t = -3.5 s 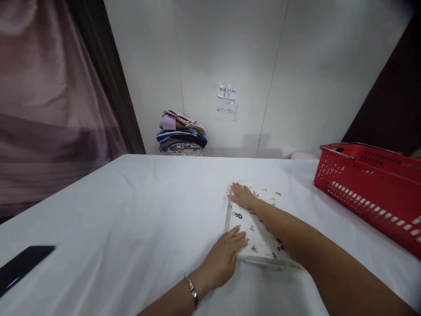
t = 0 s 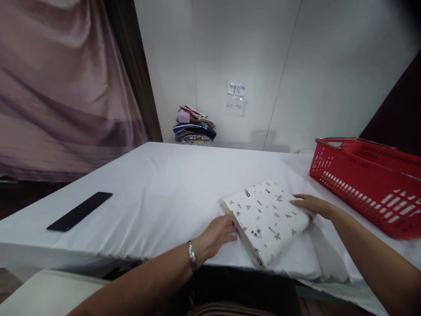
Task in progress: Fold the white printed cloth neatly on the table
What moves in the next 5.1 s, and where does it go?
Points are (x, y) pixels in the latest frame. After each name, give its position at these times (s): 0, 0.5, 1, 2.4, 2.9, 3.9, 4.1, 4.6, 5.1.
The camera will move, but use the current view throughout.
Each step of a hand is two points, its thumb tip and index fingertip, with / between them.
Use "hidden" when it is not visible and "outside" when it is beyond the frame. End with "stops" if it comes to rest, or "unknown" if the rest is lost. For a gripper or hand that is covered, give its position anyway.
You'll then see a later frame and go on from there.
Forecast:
white printed cloth: (266, 218) (268, 216) (250, 191) (219, 189) (219, 186) (220, 185) (221, 185) stops
left hand: (233, 212)/(239, 217) (241, 203)/(241, 213) (219, 180)/(223, 184) (205, 183)/(201, 183) stops
right hand: (291, 201)/(292, 197) (290, 199)/(290, 195) (281, 182)/(280, 174) (206, 174)/(203, 171) (207, 173)/(204, 174) (207, 176)/(209, 170) (210, 178)/(212, 172) (225, 178)/(228, 171) (236, 175)/(239, 171)

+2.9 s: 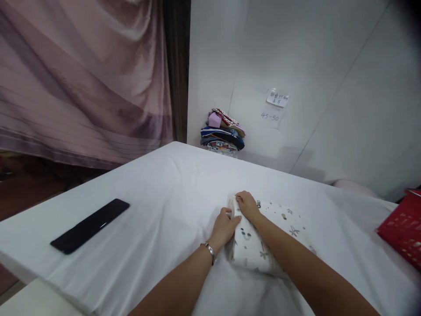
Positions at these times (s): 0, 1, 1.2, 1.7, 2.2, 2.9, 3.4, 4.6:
white printed cloth: (268, 237) (266, 237) (263, 235) (264, 235) (265, 234) (266, 233) (270, 239) (277, 244)
left hand: (239, 216)/(232, 212) (237, 215)/(231, 210) (237, 215)/(231, 210) (237, 214)/(230, 209) (237, 214)/(231, 209) (237, 213)/(231, 209) (239, 217)/(230, 210) (232, 241)/(225, 225)
right hand: (239, 198)/(234, 198) (243, 207)/(242, 195) (245, 209)/(246, 198) (263, 212)/(264, 200) (278, 211)/(279, 202) (310, 243)/(312, 232) (316, 271)/(317, 252) (245, 277)/(240, 244)

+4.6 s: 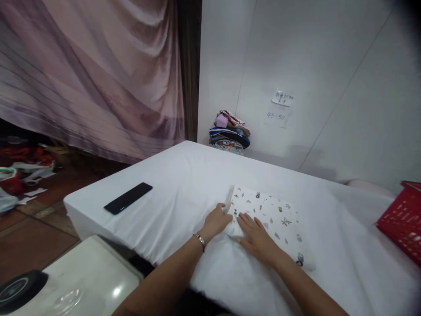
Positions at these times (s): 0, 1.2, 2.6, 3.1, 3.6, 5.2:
white printed cloth: (269, 223) (263, 221) (261, 220) (261, 221) (261, 221) (255, 218)
left hand: (230, 217)/(225, 206) (229, 217)/(226, 209) (230, 214)/(226, 209) (255, 204)/(252, 192) (251, 203)/(246, 192) (238, 193)/(226, 189)
right hand: (237, 239)/(236, 219) (232, 196)/(233, 188) (253, 213)/(254, 200) (271, 227)/(274, 217) (272, 203)/(278, 196) (300, 249)/(303, 240)

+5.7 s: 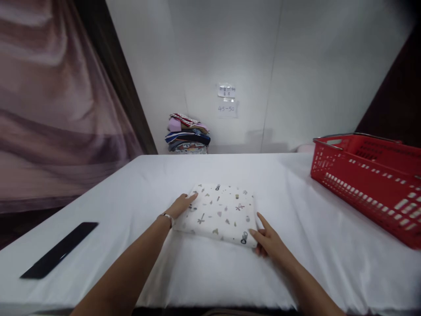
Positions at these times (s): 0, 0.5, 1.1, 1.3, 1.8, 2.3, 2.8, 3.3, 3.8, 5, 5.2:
white printed cloth: (220, 212) (219, 212) (221, 217) (220, 216) (223, 216) (220, 223) (220, 217) (227, 211) stops
left hand: (197, 195)/(189, 197) (188, 212)/(184, 208) (188, 213)/(184, 208) (188, 213)/(184, 208) (187, 213)/(183, 208) (183, 210)/(179, 207) (192, 190)/(189, 186) (219, 200)/(215, 190) (235, 192)/(229, 184) (236, 182)/(232, 176) (233, 181)/(232, 176)
right hand: (251, 228)/(258, 213) (234, 237)/(230, 221) (194, 206)/(197, 190) (196, 201)/(200, 190) (215, 191)/(220, 187) (220, 195)/(224, 193) (231, 195)/(230, 197) (244, 194)/(240, 194) (246, 192)/(244, 190) (251, 204)/(246, 195) (251, 204)/(246, 195)

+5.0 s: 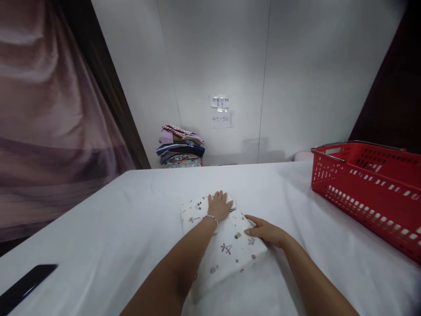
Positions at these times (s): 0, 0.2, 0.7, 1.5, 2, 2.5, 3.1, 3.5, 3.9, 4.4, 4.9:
left hand: (231, 201)/(227, 193) (228, 199)/(227, 193) (225, 198)/(231, 197) (227, 192)/(230, 195) (226, 196)/(230, 198) (225, 194)/(229, 195) (226, 195)/(229, 197) (227, 193)/(229, 196) (228, 194)/(229, 196) (230, 192)/(230, 192) (230, 185)/(228, 186)

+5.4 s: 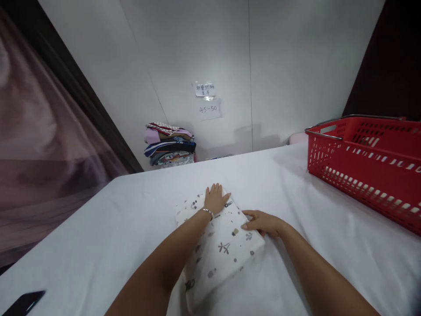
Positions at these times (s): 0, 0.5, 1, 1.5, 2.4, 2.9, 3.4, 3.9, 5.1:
right hand: (245, 230)/(237, 216) (244, 229)/(237, 216) (244, 229)/(237, 216) (243, 226)/(238, 217) (247, 239)/(239, 217) (239, 219)/(234, 202) (225, 243)/(228, 220) stops

